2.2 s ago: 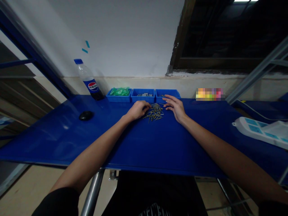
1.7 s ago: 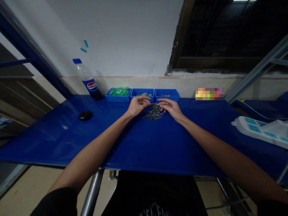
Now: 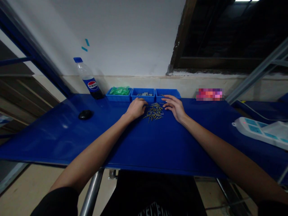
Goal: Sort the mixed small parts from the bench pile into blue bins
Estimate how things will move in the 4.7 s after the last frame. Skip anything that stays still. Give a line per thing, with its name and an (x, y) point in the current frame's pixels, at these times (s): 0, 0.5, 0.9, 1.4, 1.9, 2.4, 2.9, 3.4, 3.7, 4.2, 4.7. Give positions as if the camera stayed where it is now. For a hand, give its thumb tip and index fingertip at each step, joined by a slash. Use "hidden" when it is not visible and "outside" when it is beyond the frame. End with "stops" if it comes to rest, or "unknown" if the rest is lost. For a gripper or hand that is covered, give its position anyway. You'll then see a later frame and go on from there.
small metal screw: hidden hidden (152, 102) (157, 105) hidden hidden hidden hidden hidden hidden hidden
small metal screw: hidden hidden hidden hidden hidden (150, 102) (155, 105) (161, 103) hidden hidden hidden
small metal screw: hidden hidden hidden hidden hidden hidden hidden hidden hidden (149, 105) (156, 105)
left hand: (145, 107)/(149, 106) (144, 105)/(148, 105) (150, 104)/(153, 101) (152, 106)/(154, 103) (144, 106)/(147, 105) (149, 102)/(150, 102) (154, 106)/(152, 105) (150, 106)/(154, 105) (146, 109)/(154, 107) (146, 107)/(150, 106) (155, 107)/(156, 104)
right hand: (166, 102)/(165, 96) (166, 102)/(164, 97) (161, 105)/(158, 101) (160, 106)/(158, 104) (166, 101)/(164, 95) (163, 104)/(160, 99) (160, 107)/(157, 103) (164, 102)/(162, 100) (166, 101)/(164, 93) (166, 102)/(163, 97) (160, 107)/(157, 104)

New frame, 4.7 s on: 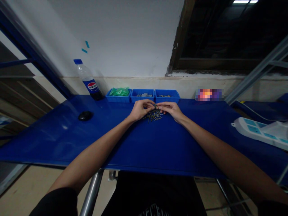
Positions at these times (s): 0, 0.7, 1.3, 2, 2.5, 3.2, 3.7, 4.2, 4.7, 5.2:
small metal screw: (155, 106) (160, 97) hidden hidden hidden hidden hidden hidden hidden hidden
small metal screw: hidden hidden (150, 106) (157, 105) hidden hidden hidden hidden hidden hidden
left hand: (154, 108)/(155, 105) (146, 110)/(154, 108) (149, 107)/(150, 107) (153, 105)/(153, 106) (155, 107)/(153, 111) (149, 109)/(151, 107) (149, 108)/(150, 107) (151, 104)/(150, 103) (155, 108)/(152, 107) (148, 109)/(152, 108)
right hand: (159, 108)/(156, 105) (164, 103)/(162, 96) (164, 102)/(162, 99) (160, 105)/(159, 104) (164, 102)/(162, 96) (164, 103)/(162, 98) (164, 103)/(162, 99) (163, 104)/(160, 100) (158, 109)/(156, 105) (163, 104)/(161, 95)

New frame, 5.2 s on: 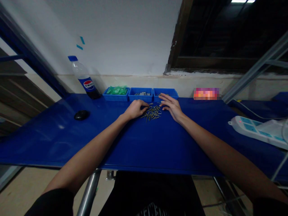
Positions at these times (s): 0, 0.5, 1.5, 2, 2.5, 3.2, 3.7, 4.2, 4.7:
small metal screw: hidden (149, 103) (154, 107) hidden hidden hidden hidden hidden hidden
small metal screw: hidden hidden hidden hidden (149, 103) (155, 105) (161, 103) hidden hidden
left hand: (147, 108)/(150, 107) (146, 106)/(150, 103) (154, 109)/(154, 102) (146, 109)/(150, 109) (147, 105)/(150, 101) (150, 105)/(152, 103) (146, 105)/(151, 107) (154, 103)/(154, 100) (155, 104)/(157, 102)
right hand: (161, 102)/(159, 94) (161, 102)/(159, 97) (157, 107)/(155, 105) (160, 103)/(159, 93) (159, 104)/(157, 100) (159, 104)/(157, 103) (165, 102)/(162, 99) (160, 105)/(158, 101) (161, 102)/(159, 102)

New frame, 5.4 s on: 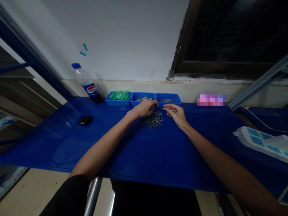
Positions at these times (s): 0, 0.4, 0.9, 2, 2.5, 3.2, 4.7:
small metal screw: hidden (160, 109) (163, 103) hidden hidden hidden hidden
left hand: (150, 110)/(158, 107) (159, 111)/(162, 104) (156, 110)/(156, 108) (154, 115)/(157, 114) (156, 110)/(158, 108) (154, 114)/(154, 113) (155, 109)/(161, 109)
right hand: (166, 109)/(164, 107) (162, 113)/(160, 108) (165, 110)/(164, 101) (167, 112)/(162, 110) (164, 109)/(163, 106) (163, 108)/(164, 105) (167, 107)/(169, 96)

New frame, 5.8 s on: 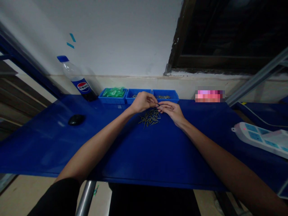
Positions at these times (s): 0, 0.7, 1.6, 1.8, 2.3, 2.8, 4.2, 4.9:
small metal screw: hidden hidden hidden hidden hidden hidden (156, 104) (164, 94)
left hand: (158, 106)/(158, 104) (148, 111)/(154, 110) (158, 107)/(160, 101) (153, 107)/(155, 105) (149, 108)/(150, 107) (152, 109)/(156, 112) (150, 105)/(152, 106) unknown
right hand: (159, 108)/(158, 104) (164, 105)/(163, 97) (159, 108)/(158, 105) (162, 105)/(160, 101) (164, 104)/(163, 98) (166, 104)/(164, 101) (161, 107)/(159, 104) (165, 104)/(166, 96)

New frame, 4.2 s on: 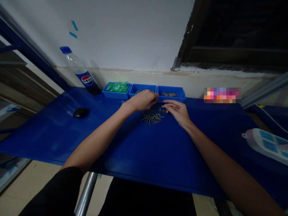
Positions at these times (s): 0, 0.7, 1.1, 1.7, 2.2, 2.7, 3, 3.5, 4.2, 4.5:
small metal screw: (160, 102) (169, 92) hidden hidden hidden hidden hidden hidden hidden hidden
right hand: (165, 106)/(163, 102) (170, 103)/(171, 94) (171, 103)/(171, 97) (171, 103)/(170, 98) (163, 107)/(163, 103) (167, 103)/(169, 93) (169, 103)/(172, 91) (169, 104)/(169, 96) (168, 105)/(167, 99) (165, 106)/(165, 103)

